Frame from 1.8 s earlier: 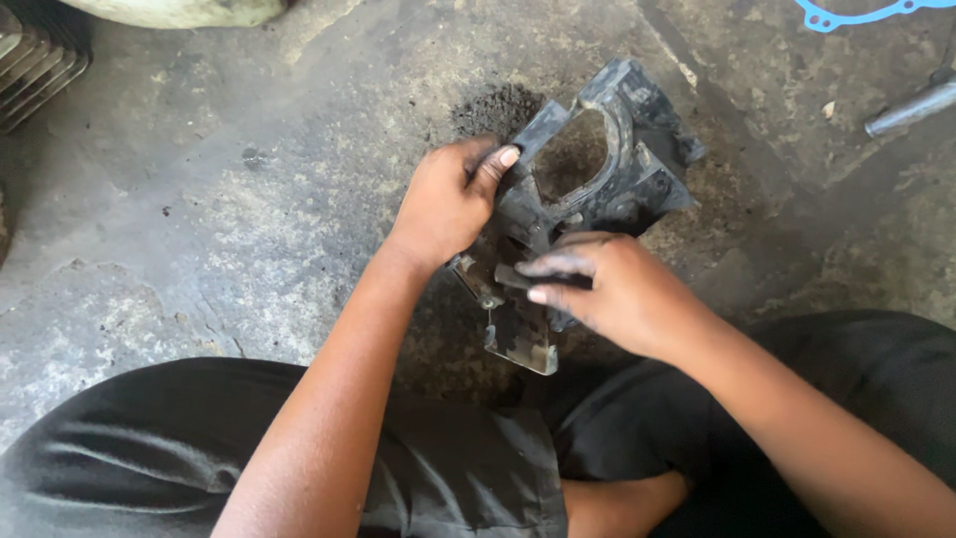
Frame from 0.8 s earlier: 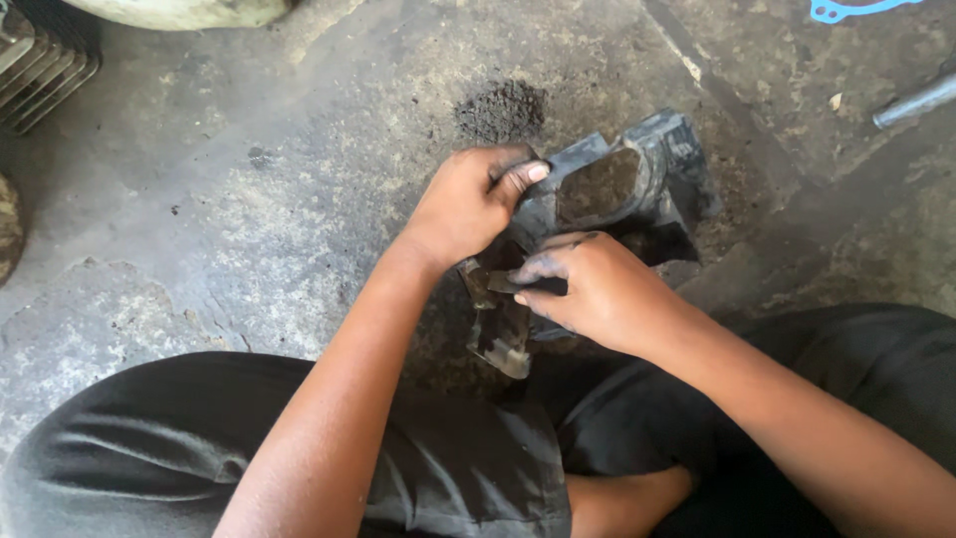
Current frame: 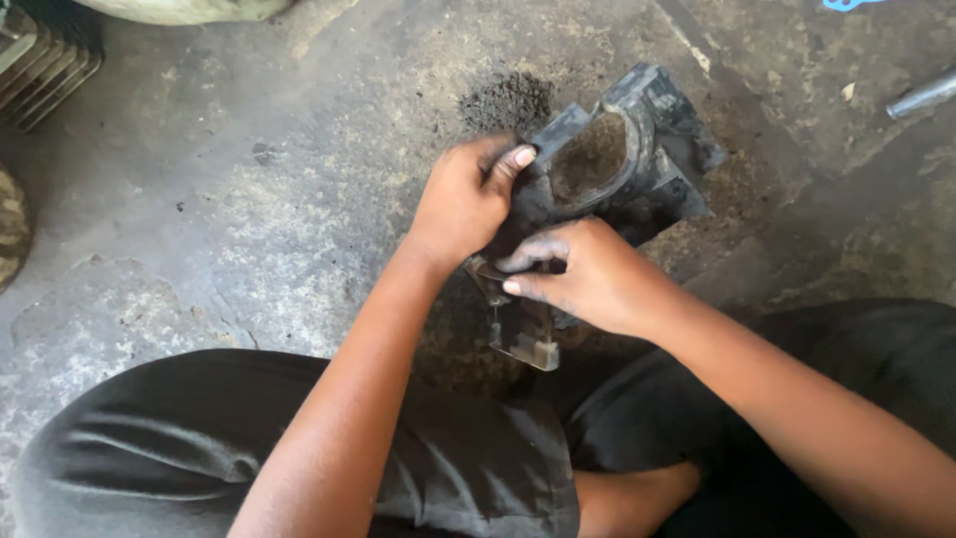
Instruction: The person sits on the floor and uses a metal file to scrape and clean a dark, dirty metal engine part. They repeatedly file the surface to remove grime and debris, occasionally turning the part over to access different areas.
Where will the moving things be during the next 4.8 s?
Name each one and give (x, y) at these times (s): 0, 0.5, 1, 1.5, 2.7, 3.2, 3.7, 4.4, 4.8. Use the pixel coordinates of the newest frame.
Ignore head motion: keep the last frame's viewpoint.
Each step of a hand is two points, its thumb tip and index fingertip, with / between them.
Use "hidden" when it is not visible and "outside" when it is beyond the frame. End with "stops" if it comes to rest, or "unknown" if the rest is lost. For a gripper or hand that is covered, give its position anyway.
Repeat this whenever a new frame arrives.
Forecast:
dark dirty engine cover: (580, 214) (580, 207) (579, 210) (573, 202) (566, 201) (570, 202) (563, 203) stops
flat metal file: (503, 278) (524, 259) (497, 257) (499, 244) (488, 258) (482, 260) (482, 258) (509, 240) (504, 236)
left hand: (528, 151)/(516, 158) (522, 146)/(504, 167) (517, 148)/(499, 165) (509, 147)/(495, 157) (497, 143)/(488, 164) stops
right hand: (514, 289)/(509, 271) (529, 277)/(529, 245) (511, 277)/(511, 256) (515, 268)/(515, 255) (541, 266)/(501, 252) (559, 254)/(491, 249) (549, 269)/(495, 250) (575, 278)/(518, 247) (538, 284)/(498, 248)

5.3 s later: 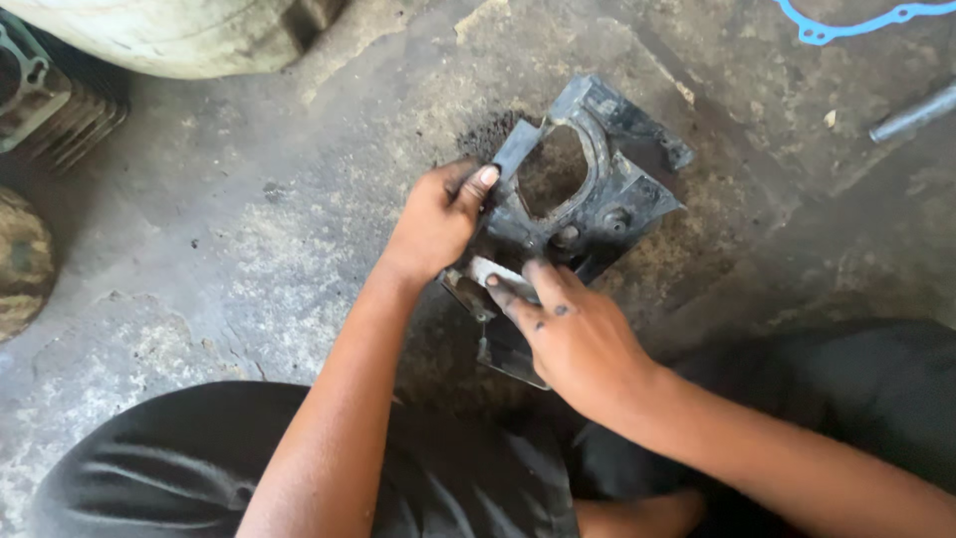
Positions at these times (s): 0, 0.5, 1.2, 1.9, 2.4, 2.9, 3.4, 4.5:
flat metal file: (500, 276) (495, 269) (503, 257) (537, 280) (511, 300) (508, 272) (501, 272) (518, 259)
right hand: (537, 325)/(497, 281) (535, 319)/(500, 282) (537, 310)/(505, 276) (551, 311)/(539, 276) (544, 318)/(526, 306) (521, 280)/(527, 269) (500, 290)/(509, 270) (507, 278)/(524, 257)

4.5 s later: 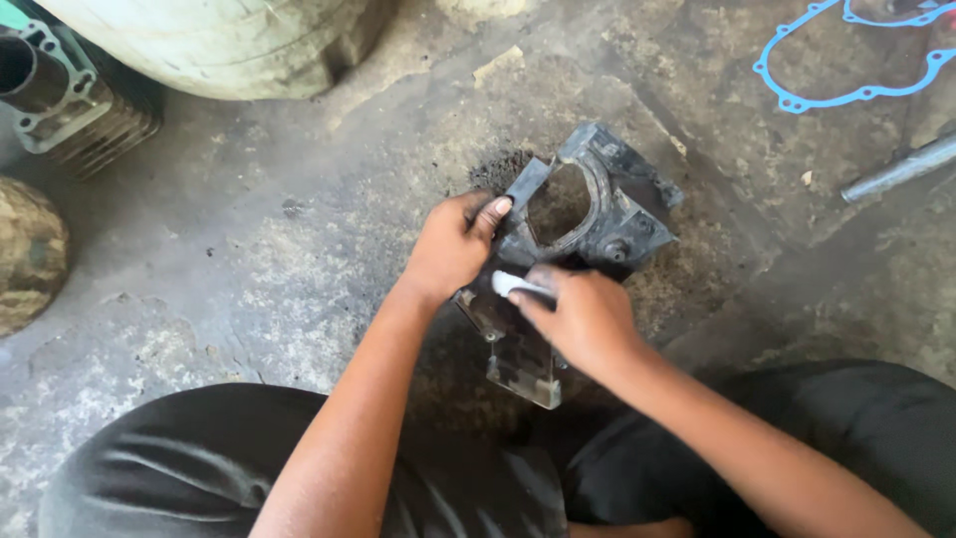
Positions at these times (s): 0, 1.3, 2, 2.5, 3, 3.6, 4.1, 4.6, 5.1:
dark dirty engine cover: (562, 257) (562, 258) (557, 260) (553, 254) (538, 237) (529, 240) (530, 247) (528, 237) (540, 221)
flat metal file: (521, 287) (518, 283) (527, 301) (537, 291) (596, 247) (691, 198) (701, 199) (713, 194) (553, 277)
left hand: (505, 206)/(493, 220) (505, 209)/(493, 221) (502, 207)/(490, 219) (496, 201)/(486, 220) (481, 183)/(477, 202) (515, 286)/(514, 269) (503, 302)/(506, 281) (508, 293)/(516, 264) (496, 205)/(497, 200)
right hand: (510, 303)/(526, 285) (505, 294)/(521, 279) (526, 306)/(537, 292) (561, 318)/(533, 280) (586, 265)/(603, 238) (675, 209)/(702, 202) (684, 211)/(714, 205) (695, 206)/(726, 200) (588, 296)/(573, 269)

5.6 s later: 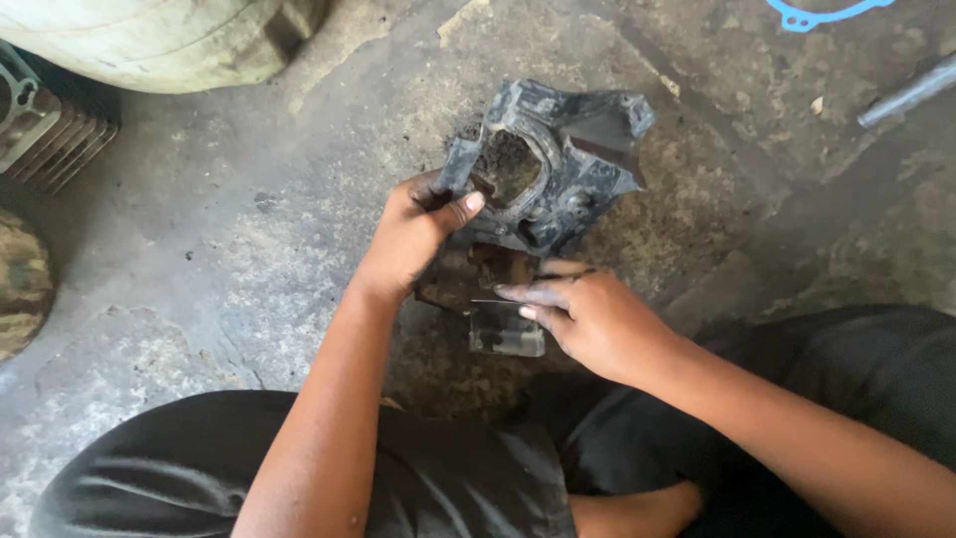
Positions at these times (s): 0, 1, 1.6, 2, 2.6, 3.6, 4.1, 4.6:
dark dirty engine cover: (523, 221) (518, 217) (522, 226) (521, 223) (521, 226) (521, 215) (510, 200) (509, 212)
flat metal file: (505, 302) (483, 285) (487, 285) (484, 280) (492, 283) (501, 305) (480, 298) (487, 292)
left hand: (481, 201)/(483, 196) (478, 196)/(480, 195) (486, 199)/(492, 187) (486, 197)/(492, 188) (486, 197)/(492, 188) (480, 188)/(481, 182) (459, 171)/(457, 166) (471, 187)/(466, 163)
right hand: (530, 313)/(503, 291) (504, 303)/(491, 278) (507, 300)/(491, 277) (507, 296)/(494, 274) (511, 298)/(499, 274) (536, 325)/(519, 307) (506, 317)/(477, 298) (535, 303)/(497, 292)

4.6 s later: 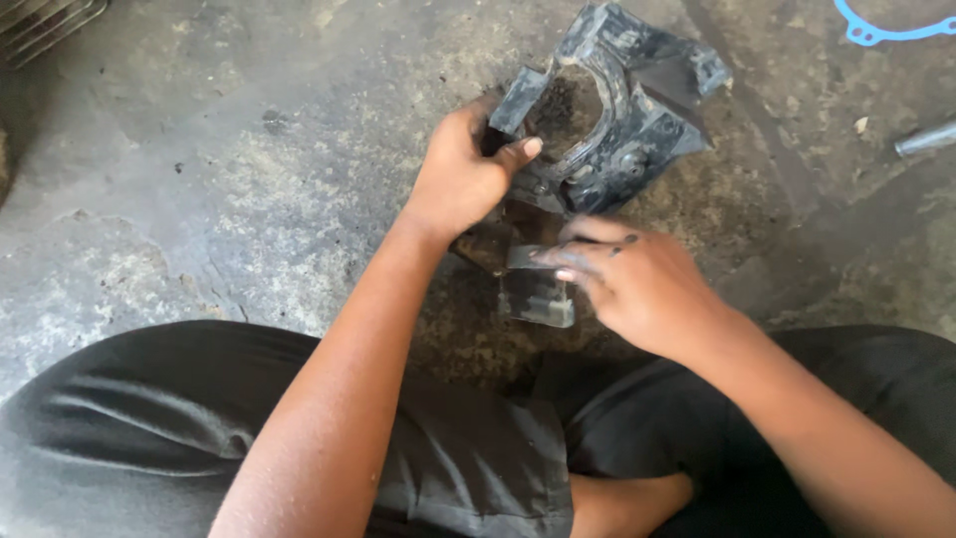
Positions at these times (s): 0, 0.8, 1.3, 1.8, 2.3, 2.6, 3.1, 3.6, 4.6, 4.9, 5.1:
dark dirty engine cover: (568, 179) (567, 171) (569, 162) (557, 149) (568, 154) (569, 151) (557, 143) (558, 136) (566, 150) stops
flat metal file: (535, 259) (541, 245) (519, 254) (536, 263) (553, 250) (555, 253) (550, 258) (573, 233) (557, 261) (568, 249) (566, 249)
left hand: (534, 146)/(531, 121) (529, 137)/(522, 119) (527, 128)/(517, 112) (513, 137)/(472, 112) (522, 125)/(505, 102) (521, 129)/(503, 111) (511, 136)/(479, 121) (520, 127)/(493, 112) (531, 142)/(511, 138) stops
right hand: (583, 277)/(546, 261) (581, 265)/(553, 235) (558, 277)/(529, 237) (561, 281)/(553, 264) (587, 269)/(560, 230) (588, 275)/(566, 236) (570, 278)/(559, 254) (604, 262)/(587, 215) (574, 270)/(560, 248) (596, 264)/(578, 232) (601, 270)/(578, 232)

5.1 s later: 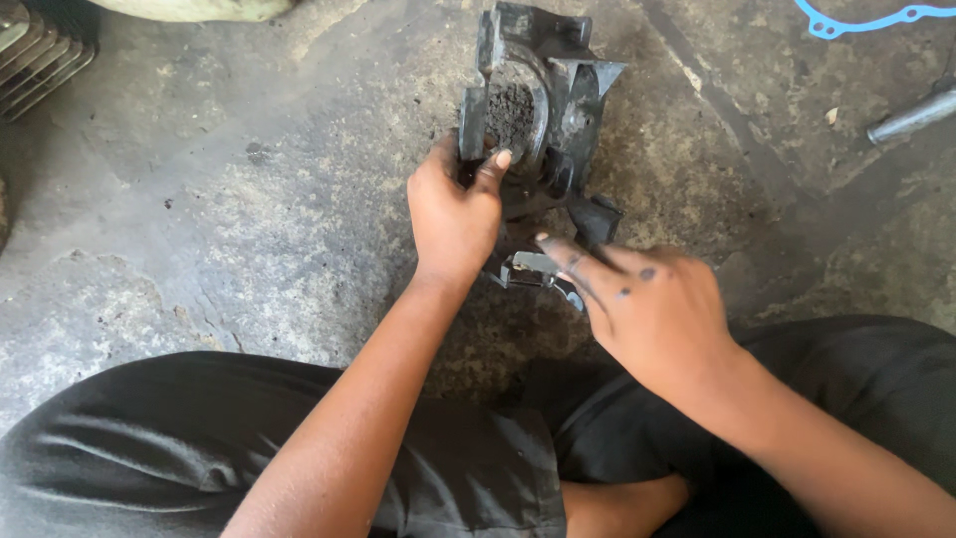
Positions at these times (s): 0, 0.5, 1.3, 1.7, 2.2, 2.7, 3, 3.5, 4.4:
dark dirty engine cover: (541, 167) (539, 170) (513, 166) (522, 164) (527, 167) (533, 179) (527, 170) (517, 174) (559, 172)
flat metal file: (539, 263) (530, 276) (526, 278) (619, 172) (544, 270) (516, 295) (518, 288) (544, 249) (537, 267)
left hand: (501, 156)/(482, 153) (500, 157)/(484, 148) (469, 160)/(451, 162) (477, 158)/(460, 157) (485, 160)/(470, 160) (487, 163)/(474, 152) (484, 160)/(468, 152) (472, 158)/(463, 155) (525, 150)/(499, 133)
right hand: (575, 283)/(550, 246) (578, 289)/(540, 261) (538, 284)/(526, 257) (638, 206)/(627, 168) (577, 294)/(549, 258) (538, 309)/(516, 279) (544, 298)/(520, 268) (568, 268)/(554, 236) (558, 281)/(542, 259)

